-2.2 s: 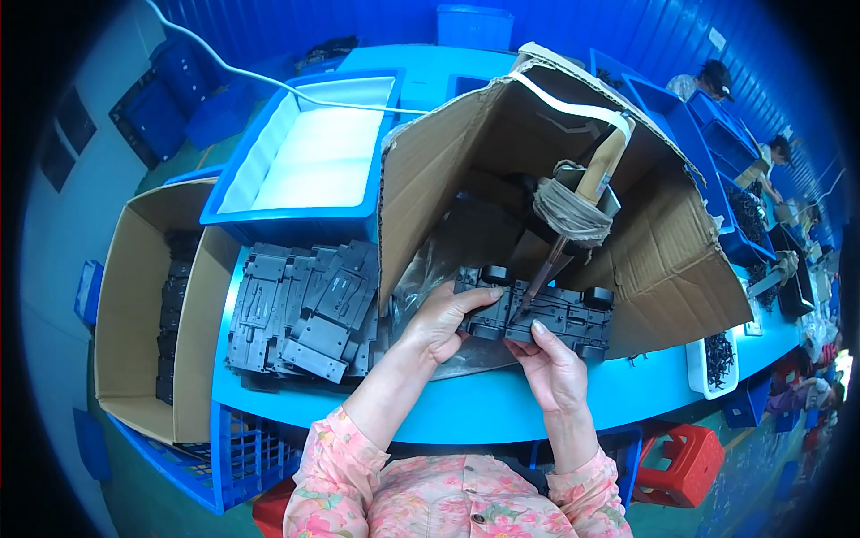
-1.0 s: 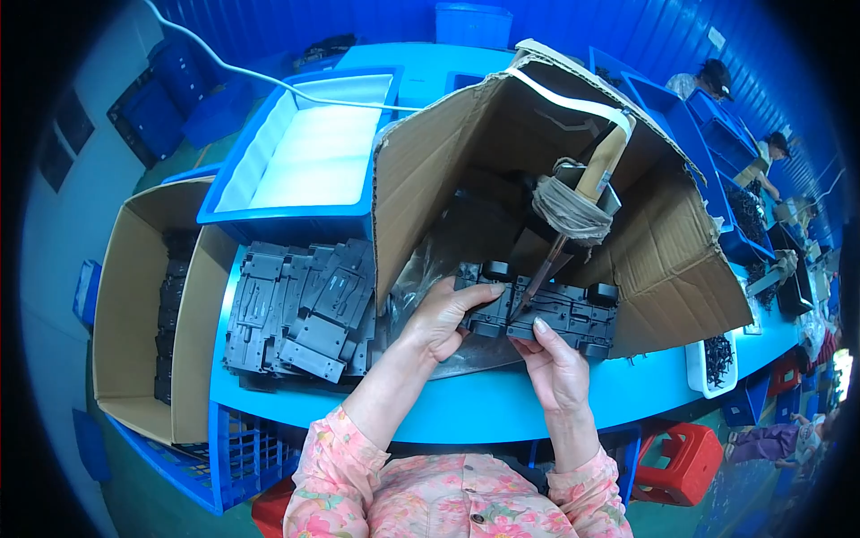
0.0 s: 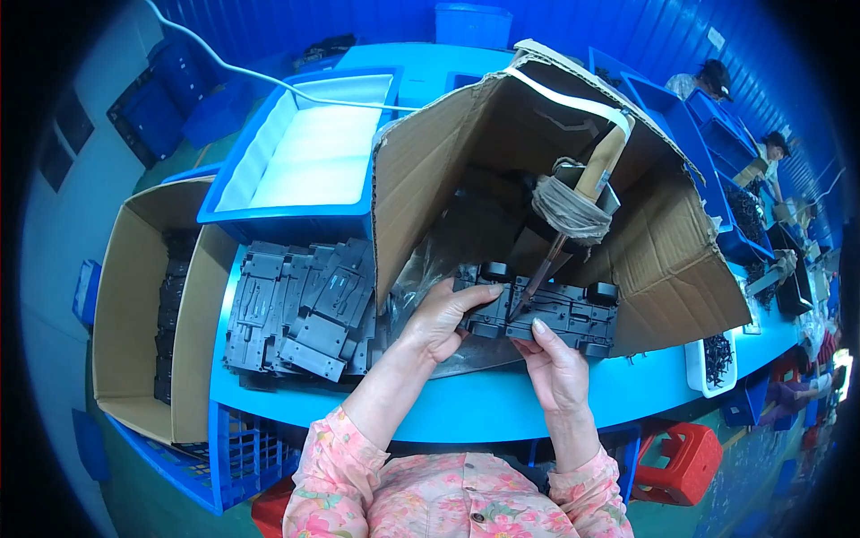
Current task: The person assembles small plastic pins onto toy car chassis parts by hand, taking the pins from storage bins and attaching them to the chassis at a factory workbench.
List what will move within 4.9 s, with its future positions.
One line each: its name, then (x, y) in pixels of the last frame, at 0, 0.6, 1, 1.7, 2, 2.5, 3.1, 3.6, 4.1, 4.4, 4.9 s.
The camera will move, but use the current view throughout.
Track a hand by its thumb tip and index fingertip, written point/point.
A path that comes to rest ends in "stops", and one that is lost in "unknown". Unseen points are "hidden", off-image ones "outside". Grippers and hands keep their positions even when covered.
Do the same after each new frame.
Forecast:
black plastic toy car chassis: (536, 309) (531, 352) (584, 475) hidden hidden hidden hidden hidden hidden hidden hidden
black plastic toy car chassis: (336, 303) (336, 303) (336, 303) (336, 303) (336, 303) (320, 289) (452, 442) (471, 443) (465, 430) (478, 434) (479, 449)
small black plastic pin: hidden hidden hidden hidden hidden hidden hidden hidden (633, 371) (564, 390) (554, 385)
left hand: (497, 285)/(490, 281) (481, 341)/(477, 328) (466, 454)/(471, 431) (474, 463)/(477, 445) (359, 354)/(337, 315) (328, 344)/(286, 279) (422, 499)/(403, 423) (492, 437)/(494, 388) (480, 407)/(481, 381) (491, 407)/(491, 381) (497, 424)/(489, 390)
right hand: (542, 326)/(536, 310) (528, 368)/(521, 352) (585, 485)/(581, 478) (553, 487)/(548, 491) (526, 455)/(527, 447) (527, 467)/(524, 452) (500, 425)/(484, 392) (580, 408)/(584, 392) (640, 369)/(634, 369) (569, 385)/(564, 375) (559, 398)/(565, 383)

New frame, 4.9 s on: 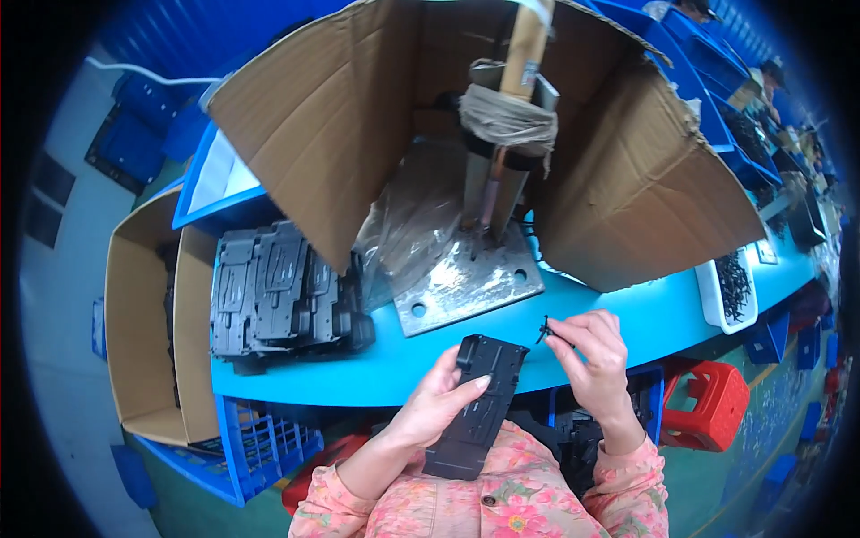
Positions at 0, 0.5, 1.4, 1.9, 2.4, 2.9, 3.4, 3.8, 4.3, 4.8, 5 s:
black plastic toy car chassis: (474, 408) (470, 413) (474, 416) (472, 417) (473, 417) (468, 422) (463, 417) (462, 417) (455, 423) (467, 375) (483, 370)
small black plastic pin: (544, 330) (495, 362) (496, 368) (497, 369) (499, 369) (494, 371) (503, 373) (493, 374) (490, 380) hidden hidden
left hand: (486, 380)/(478, 342) (488, 385)/(481, 343) (495, 391)/(492, 351) (495, 392)/(492, 352) (497, 390)/(491, 352) (493, 395)/(489, 358) (475, 368)/(474, 354) (475, 366)/(472, 356) (474, 380)/(468, 361) (491, 366)/(464, 336) (494, 377)/(483, 332)
right hand: (553, 345)/(556, 326) (505, 371)/(502, 356) (501, 376)/(506, 366) (502, 378)/(512, 368) (501, 381)/(517, 371) (501, 384)/(507, 375) (514, 383)/(509, 365) (503, 386)/(500, 366) (504, 390)/(501, 378) (497, 395)/(503, 332) (505, 352)/(489, 326)

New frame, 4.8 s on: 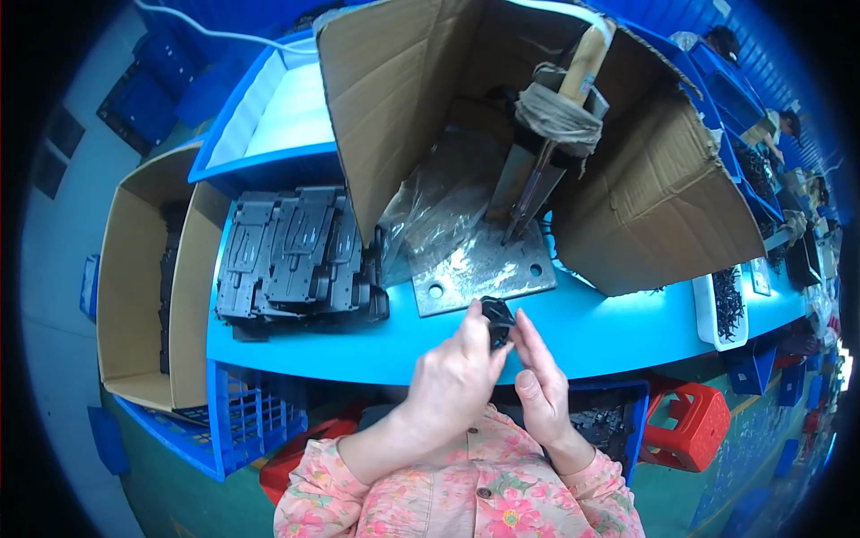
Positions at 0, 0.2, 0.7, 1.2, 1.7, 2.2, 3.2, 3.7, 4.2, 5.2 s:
black plastic toy car chassis: (484, 356) (497, 355) (497, 398) (490, 399) (493, 389) (508, 352) (501, 323) stops
left hand: (506, 351)/(483, 319) (505, 364)/(501, 317) (481, 330)/(491, 322) (471, 331)/(484, 335) (471, 318)/(482, 321) (485, 279)/(501, 283) (484, 264)/(501, 258) stops
right hand: (513, 378)/(520, 319) (520, 339)/(505, 314) (549, 330)/(514, 324) (538, 337)/(516, 334) (542, 326)/(520, 324) (556, 290)/(538, 295) (558, 278)/(548, 294) (558, 280)/(542, 289) (556, 281)/(548, 293) (559, 283)/(547, 294)

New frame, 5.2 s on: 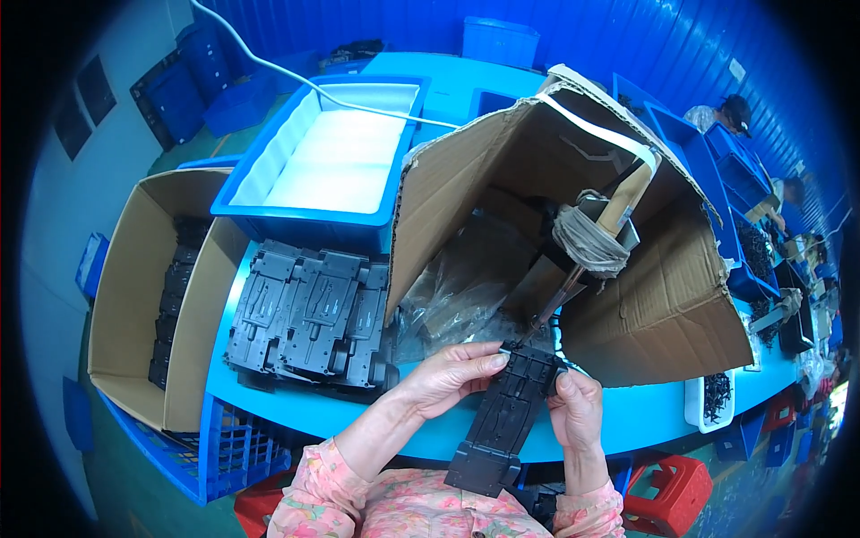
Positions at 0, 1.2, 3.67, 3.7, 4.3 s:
black plastic toy car chassis: (505, 416) (464, 401) (468, 408) (469, 409) (507, 406)
left hand: (499, 357)/(515, 351) (467, 328)/(483, 333) (467, 334)/(483, 341) (467, 334)/(482, 342) (503, 329)/(516, 340)
right hand: (564, 379)/(550, 387) (535, 370)/(518, 359) (532, 371)/(519, 364) (532, 370)/(519, 366) (565, 357)/(552, 350)

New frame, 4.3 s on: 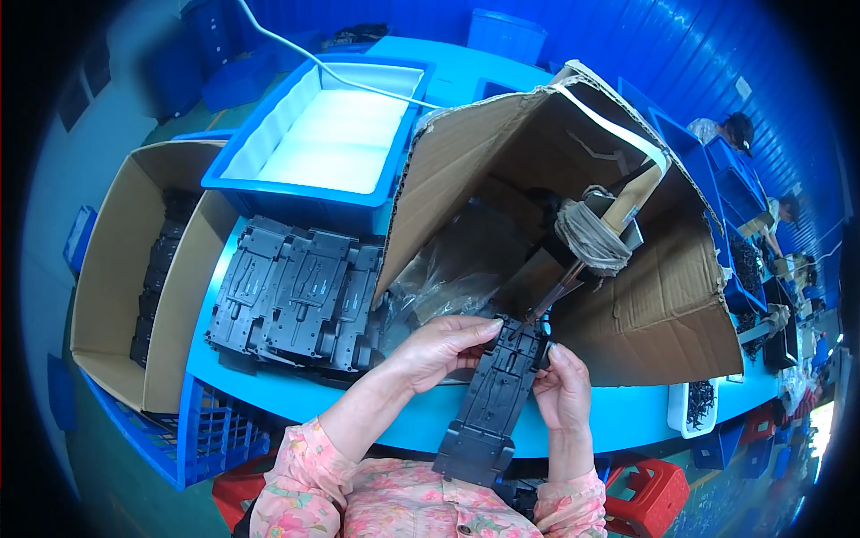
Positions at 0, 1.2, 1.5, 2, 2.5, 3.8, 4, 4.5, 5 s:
black plastic toy car chassis: (494, 399) (506, 393) (505, 392) (505, 393) (500, 393) (459, 369) stops
left hand: (495, 321)/(507, 332) (511, 310)/(522, 325) (512, 310)/(522, 325) (511, 311)/(523, 322) (510, 309)/(521, 322) (482, 282)/(496, 296) unknown
right hand: (555, 353)/(542, 345) (572, 342)/(557, 340) (572, 343)/(558, 340) (572, 343)/(559, 341) (568, 346)/(552, 342) (542, 340)/(533, 332) (539, 340)/(532, 335) (541, 340)/(532, 338) (537, 340)/(529, 328)

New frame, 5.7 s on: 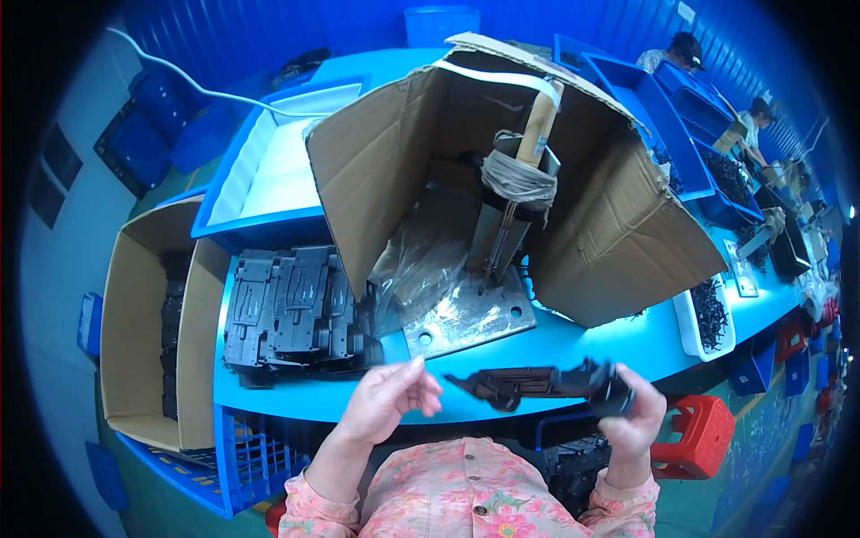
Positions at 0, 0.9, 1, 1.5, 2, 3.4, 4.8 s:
black plastic toy car chassis: (540, 385) (418, 381) (421, 387) (418, 376) (421, 379) (447, 396) (461, 416)
small black plastic pin: hidden hidden hidden hidden hidden (533, 356) (466, 378)
left hand: (410, 363)/(436, 383) (386, 327)/(432, 327) (392, 326)/(437, 328) (387, 329)/(427, 329) (389, 328)/(428, 330) (420, 341)/(471, 346) (438, 360)/(485, 371)
right hand: (594, 428)/(610, 375) (565, 393)/(569, 384) (620, 374)/(623, 369) (716, 326)/(717, 323) (698, 302)/(698, 301) (541, 372)/(545, 351) (481, 387)/(478, 372)

